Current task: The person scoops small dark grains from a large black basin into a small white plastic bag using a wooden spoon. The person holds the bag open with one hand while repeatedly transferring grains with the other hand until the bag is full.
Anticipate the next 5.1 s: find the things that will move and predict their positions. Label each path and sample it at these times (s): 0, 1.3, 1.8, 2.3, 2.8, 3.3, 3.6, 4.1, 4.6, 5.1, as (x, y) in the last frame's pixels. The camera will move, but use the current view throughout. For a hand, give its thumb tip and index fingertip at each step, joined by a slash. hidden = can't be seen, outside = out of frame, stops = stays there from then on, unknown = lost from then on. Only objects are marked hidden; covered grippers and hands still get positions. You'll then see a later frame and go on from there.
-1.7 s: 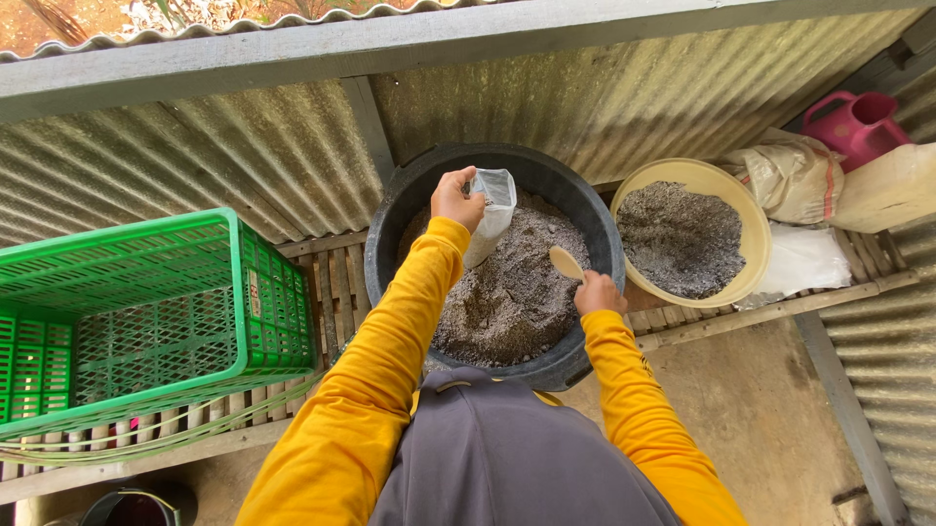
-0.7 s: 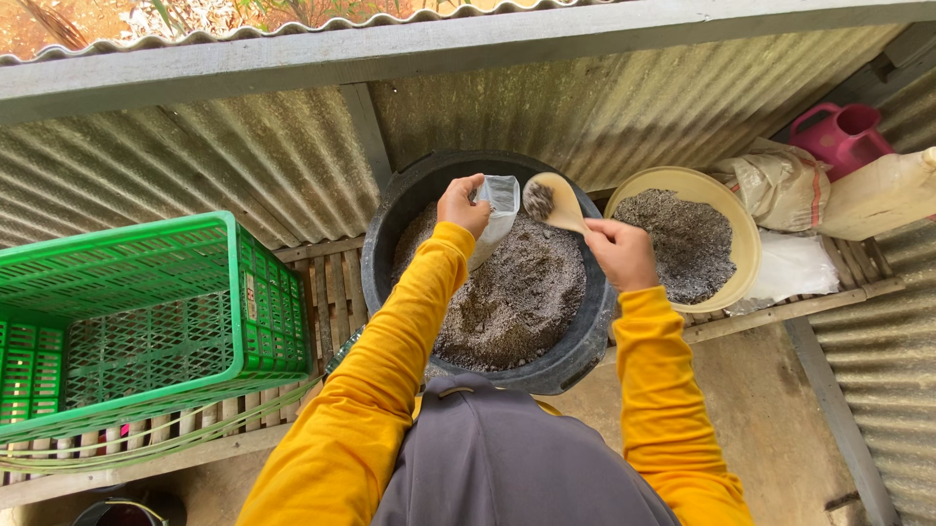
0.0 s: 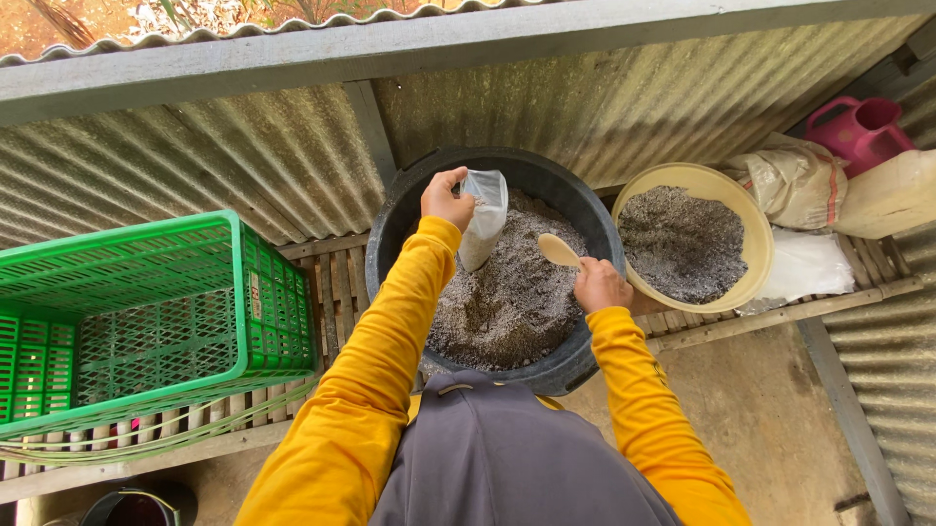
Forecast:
wooden spoon: (565, 256) (521, 192) (554, 263) (543, 297) (558, 207) (525, 190) (562, 239) (538, 294) (566, 248) (522, 189)
left hand: (465, 193)/(465, 167) (477, 195)/(476, 171) (463, 195)/(462, 170) (462, 196)/(461, 169) (477, 196)/(479, 172) (480, 197)/(479, 172) (470, 196)/(469, 171) (471, 197)/(470, 171) (475, 196)/(477, 171) (486, 198)/(483, 170)
right hand: (580, 271)/(582, 258) (540, 205)/(546, 206) (571, 268)/(572, 265) (557, 301)/(559, 301) (588, 222)/(586, 213) (550, 217)/(553, 200) (580, 255)/(582, 243) (549, 304)/(553, 299) (591, 267)/(587, 256) (546, 208)/(550, 192)

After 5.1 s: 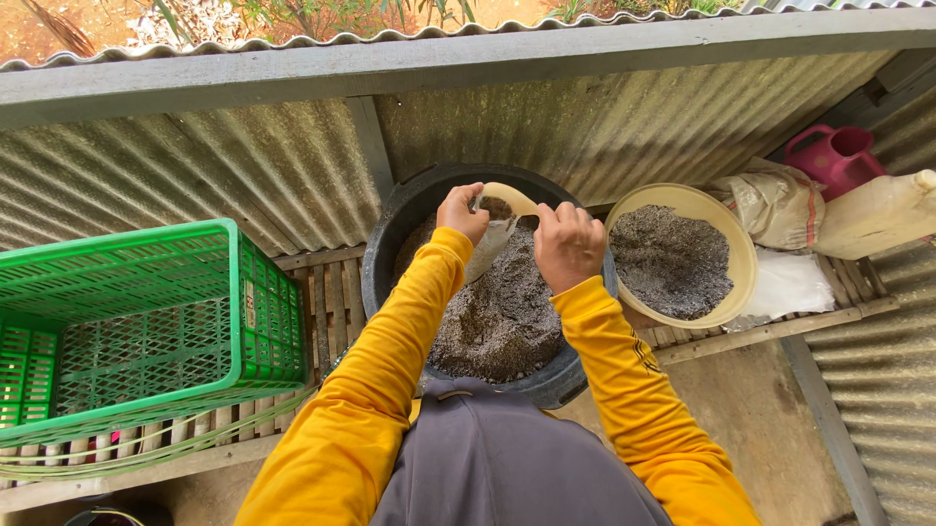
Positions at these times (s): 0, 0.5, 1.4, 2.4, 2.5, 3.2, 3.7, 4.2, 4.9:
wooden spoon: (519, 203) (551, 314) (562, 221) (541, 312) (542, 310) (535, 202) (545, 299) (531, 313) (531, 313)
left hand: (483, 211)/(481, 185) (463, 211)/(460, 184) (473, 214)/(475, 192) (461, 212)/(460, 189) (461, 212)/(460, 188) (474, 213)/(473, 189) (471, 215)/(474, 195) (482, 226)/(486, 208) (466, 233)/(478, 210)
right hand: (542, 221)/(546, 206) (569, 316)/(570, 315) (592, 239)/(590, 229) (558, 318)/(560, 316) (559, 319)/(559, 316) (564, 217)/(565, 204) (563, 303)/(564, 300) (511, 215)/(490, 207) (494, 226)/(494, 219)

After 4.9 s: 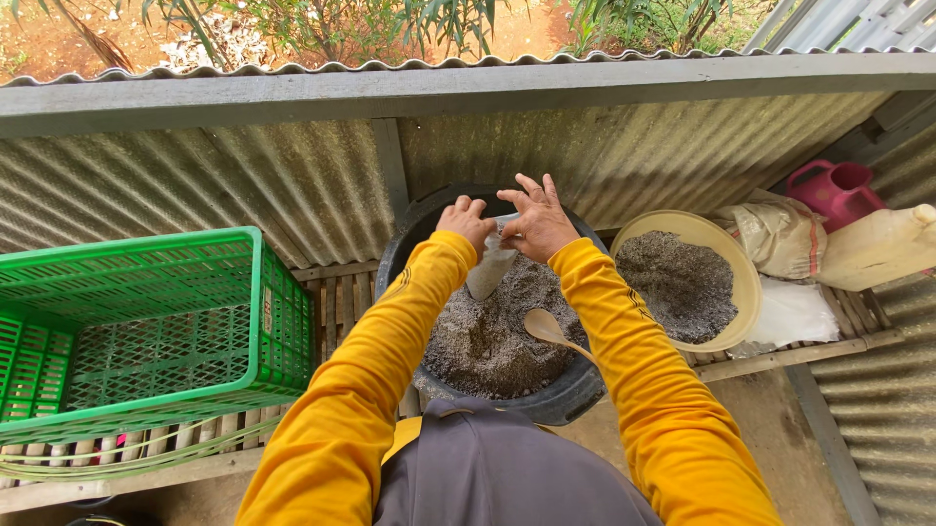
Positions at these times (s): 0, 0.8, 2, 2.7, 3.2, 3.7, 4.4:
small translucent white plastic bag: (493, 259) (494, 255) (487, 256) (479, 259) (470, 264) (468, 263) (458, 273)
left hand: (475, 253)/(488, 232) (492, 245)/(485, 233) (475, 239)/(471, 233) (467, 237)/(466, 233) (463, 248)/(458, 242) (453, 242)/(449, 242) (442, 254)/(441, 249)
right hand: (505, 248)/(505, 241) (513, 241)/(511, 227) (523, 235)/(528, 232) (500, 245)/(501, 224) (494, 253)/(493, 236) (494, 244)/(496, 242) (483, 253)/(480, 242)

